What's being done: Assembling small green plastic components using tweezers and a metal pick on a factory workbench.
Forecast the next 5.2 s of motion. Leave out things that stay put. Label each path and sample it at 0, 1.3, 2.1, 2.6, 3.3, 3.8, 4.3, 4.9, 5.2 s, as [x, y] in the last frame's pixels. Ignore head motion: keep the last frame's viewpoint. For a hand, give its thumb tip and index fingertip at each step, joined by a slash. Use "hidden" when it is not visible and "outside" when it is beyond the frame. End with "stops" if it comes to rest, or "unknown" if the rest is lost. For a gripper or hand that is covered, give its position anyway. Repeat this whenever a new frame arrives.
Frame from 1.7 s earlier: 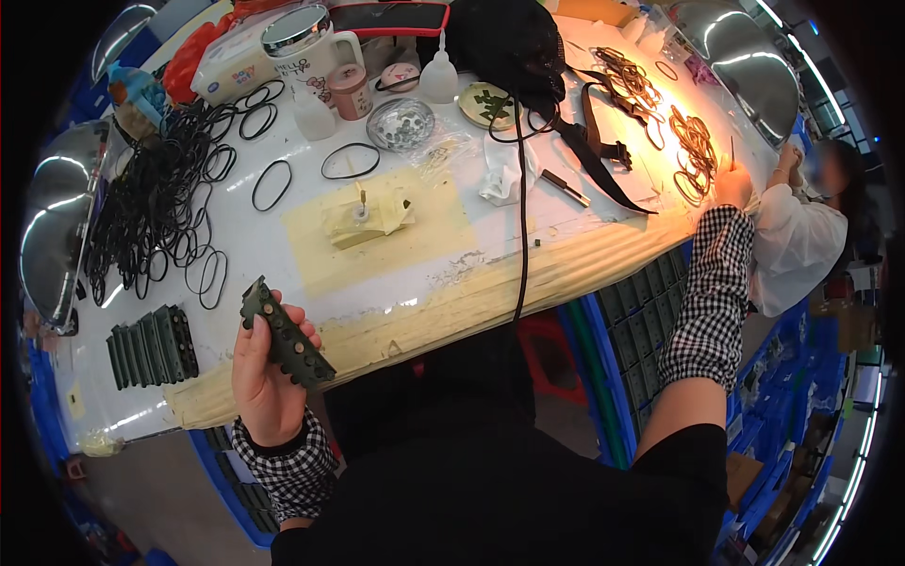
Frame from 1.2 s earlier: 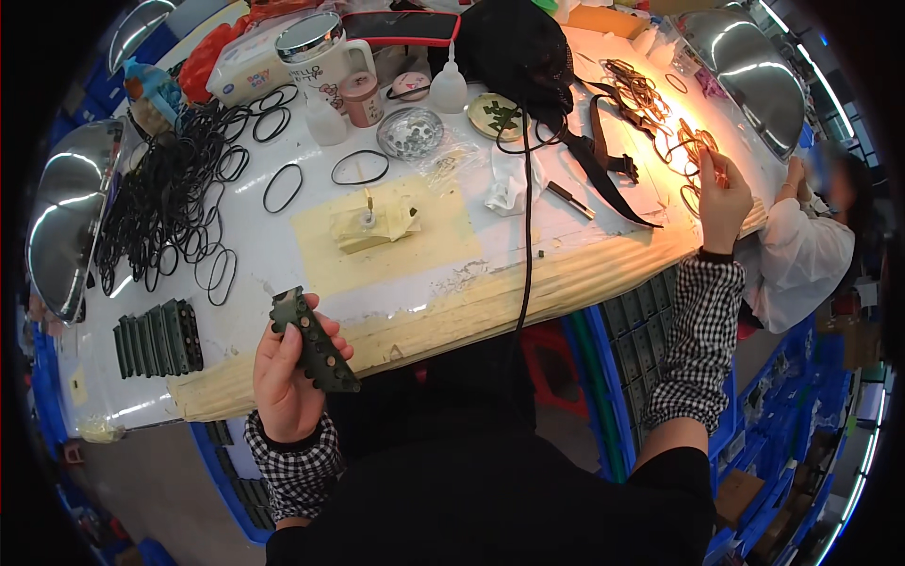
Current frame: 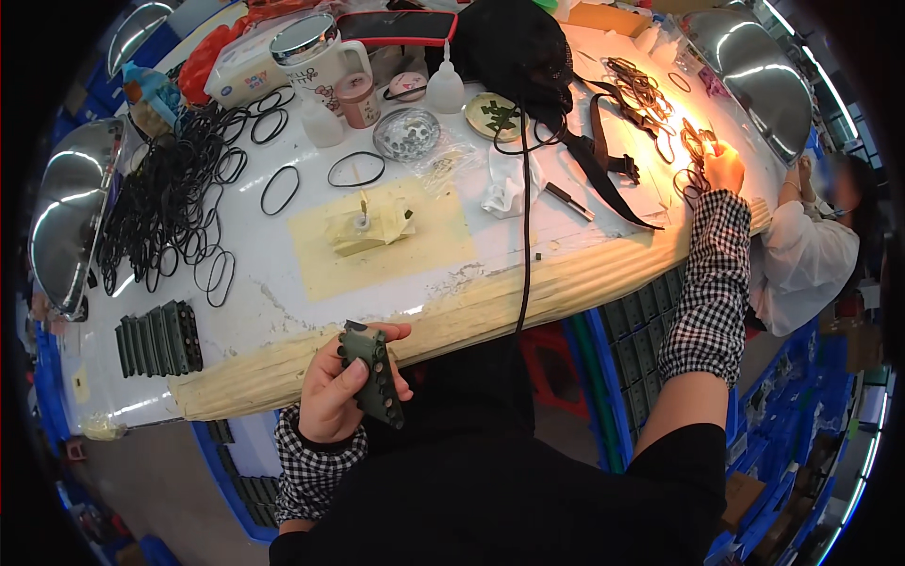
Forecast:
green toy tank hull: [373, 375] [344, 366] [346, 377] [359, 386] [415, 382] [403, 394] [403, 396] [402, 395] [355, 371]
black rubber track loop: hidden [401, 316] [408, 321] [424, 338] [405, 312] [422, 315] [422, 314] [420, 312] [406, 324]
metal tweezers: hidden [513, 271] [520, 264] [495, 289] [501, 305] [503, 326] [508, 322] [507, 320] [513, 342]
left hand: [361, 362]/[391, 331] [312, 342]/[365, 296] [314, 370]/[370, 310] [336, 390]/[394, 351] [415, 395]/[437, 347] [401, 411]/[422, 362] [405, 414]/[422, 364] [400, 412]/[421, 365] [348, 364]/[374, 326]
right hand: [705, 142]/[711, 148] [446, 292]/[441, 294] [445, 289]/[433, 293] [424, 315]/[412, 312] [417, 317]/[427, 273] [439, 304]/[415, 285] [435, 300]/[417, 281] [434, 299]/[417, 286] [434, 306]/[416, 292]

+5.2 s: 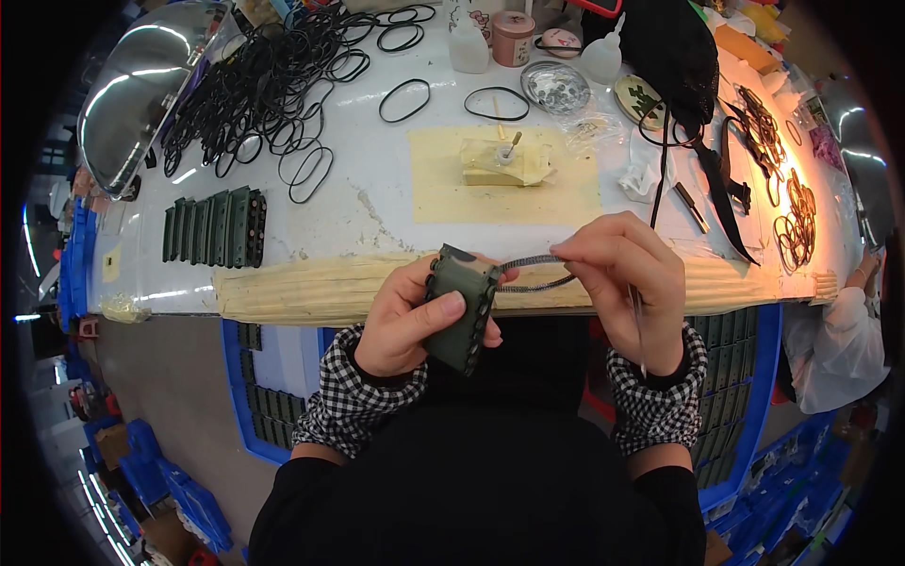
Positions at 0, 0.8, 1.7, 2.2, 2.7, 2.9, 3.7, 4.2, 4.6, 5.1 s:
green toy tank hull: [460, 308] [484, 289] [467, 274] [463, 274] [463, 283] [468, 287] [467, 273] [445, 282] [439, 284] [441, 293]
black rubber track loop: [534, 273] [507, 292] [484, 276] [472, 273] [470, 282] [480, 285] [498, 278] [475, 293] [466, 297] [455, 312]
metal tweezers: [639, 325] [584, 269] [527, 301] [539, 333] [529, 358] [534, 367] [546, 347] [489, 391] [471, 398] [520, 371]
left hand: [457, 299]/[493, 266] [475, 270]/[499, 228] [459, 253]/[476, 235] [447, 253]/[476, 228] [453, 262]/[485, 239] [459, 261]/[490, 242] [489, 283]/[491, 246] [457, 291]/[479, 269] [447, 292]/[472, 274] [418, 277]/[452, 269]
right hand: [567, 264]/[560, 244] [525, 255]/[532, 260] [497, 277]/[511, 273] [503, 279]/[489, 240] [502, 294]/[486, 254] [502, 301]/[489, 259] [501, 298]/[513, 302] [472, 320]/[489, 327] [456, 329]/[478, 332] [481, 310]/[491, 297]

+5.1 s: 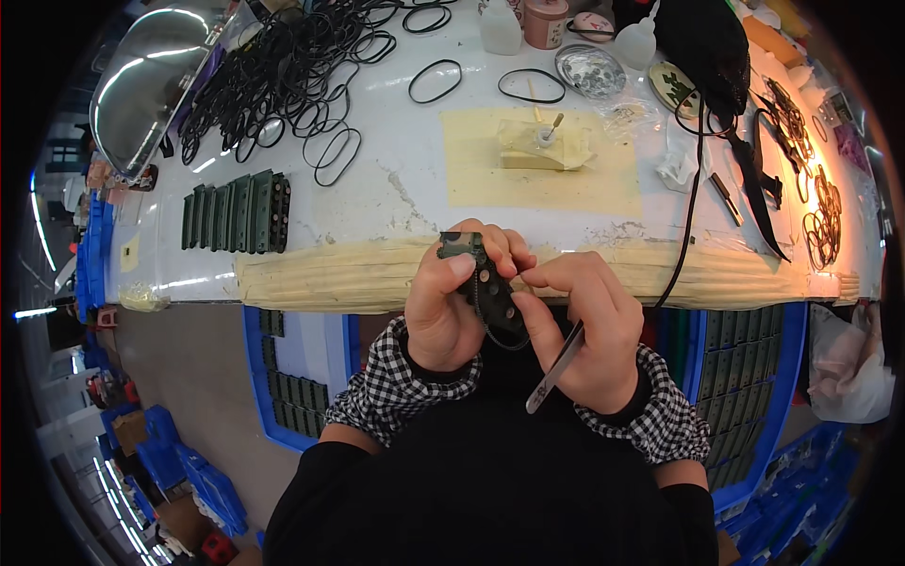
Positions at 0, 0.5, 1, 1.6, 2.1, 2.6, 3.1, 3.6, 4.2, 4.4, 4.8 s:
green toy tank hull: [481, 279] [484, 275] [475, 265] [478, 262] [476, 257] [476, 254] [483, 258] [482, 251] [471, 251] [479, 258] [485, 271]
black rubber track loop: [495, 300] [495, 292] [481, 280] [487, 270] [492, 260] [493, 258] [491, 261] [495, 250] [504, 255] [502, 259] [496, 267]
metal tweezers: [560, 362] [536, 374] [565, 372] [595, 372] [578, 376] [573, 386] [577, 382] [572, 365] [599, 334] [621, 318] [616, 294]
left hand: [457, 262]/[492, 254] [466, 255]/[494, 247] [452, 226]/[482, 228] [444, 214]/[475, 215] [445, 203]/[471, 203] [441, 200]/[468, 198] [454, 202]/[477, 199] [444, 201]/[475, 198] [483, 236]/[496, 220] [510, 259]/[507, 237] [512, 275]/[505, 256]
right hand: [521, 297]/[533, 285] [529, 291]/[527, 269] [517, 312]/[505, 280] [529, 325]/[527, 310] [533, 327]/[538, 308] [531, 325]/[536, 310] [519, 324]/[536, 299] [517, 310]/[537, 274] [542, 286]/[550, 265] [546, 267]/[552, 252] [528, 274]/[535, 269]

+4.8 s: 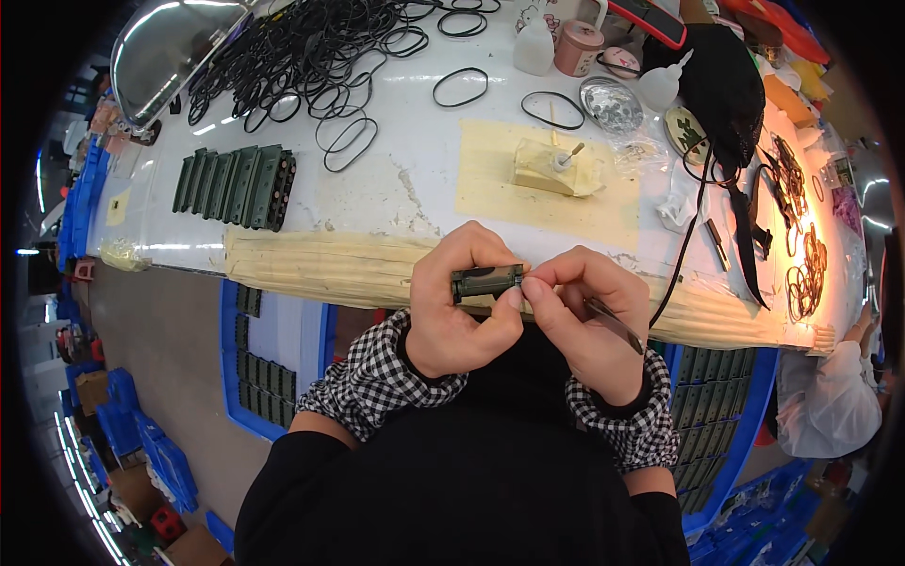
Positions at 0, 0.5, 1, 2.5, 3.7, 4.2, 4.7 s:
green toy tank hull: [486, 282] [485, 287] [489, 292] [486, 291] [485, 294] [479, 261] [490, 263]
metal tweezers: [608, 320] [616, 192] [668, 279] [655, 207] [660, 246] [646, 276] [624, 295]
thin metal pick: [574, 151] [574, 151] [548, 218] [589, 151] [560, 191] [554, 209] [531, 247]
left hand: [511, 289]/[507, 270] [469, 235]/[491, 249] [475, 243]/[509, 259] [468, 244]/[511, 240] [476, 252]/[518, 243] [499, 272]/[498, 230] [510, 273]/[510, 233]
right hand: [527, 291]/[535, 287] [597, 156]/[602, 143] [585, 201]/[580, 197] [613, 148]/[611, 150] [590, 172]/[586, 173] [584, 190]/[586, 190] [554, 226]/[556, 226]

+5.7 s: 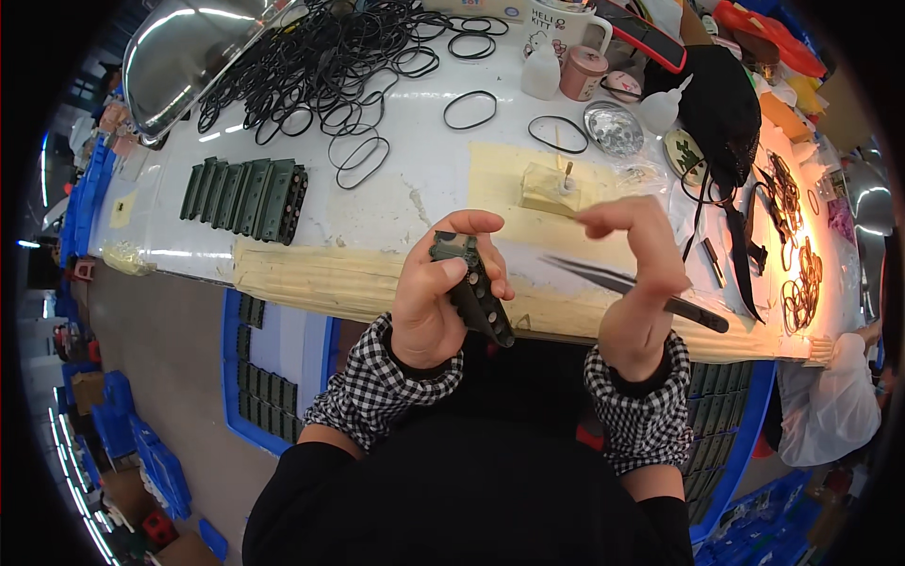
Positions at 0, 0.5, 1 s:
metal tweezers: [636, 290] [585, 312] [579, 317]
right hand: [649, 260]/[587, 230] [523, 311]/[522, 277] [517, 306]/[520, 285]

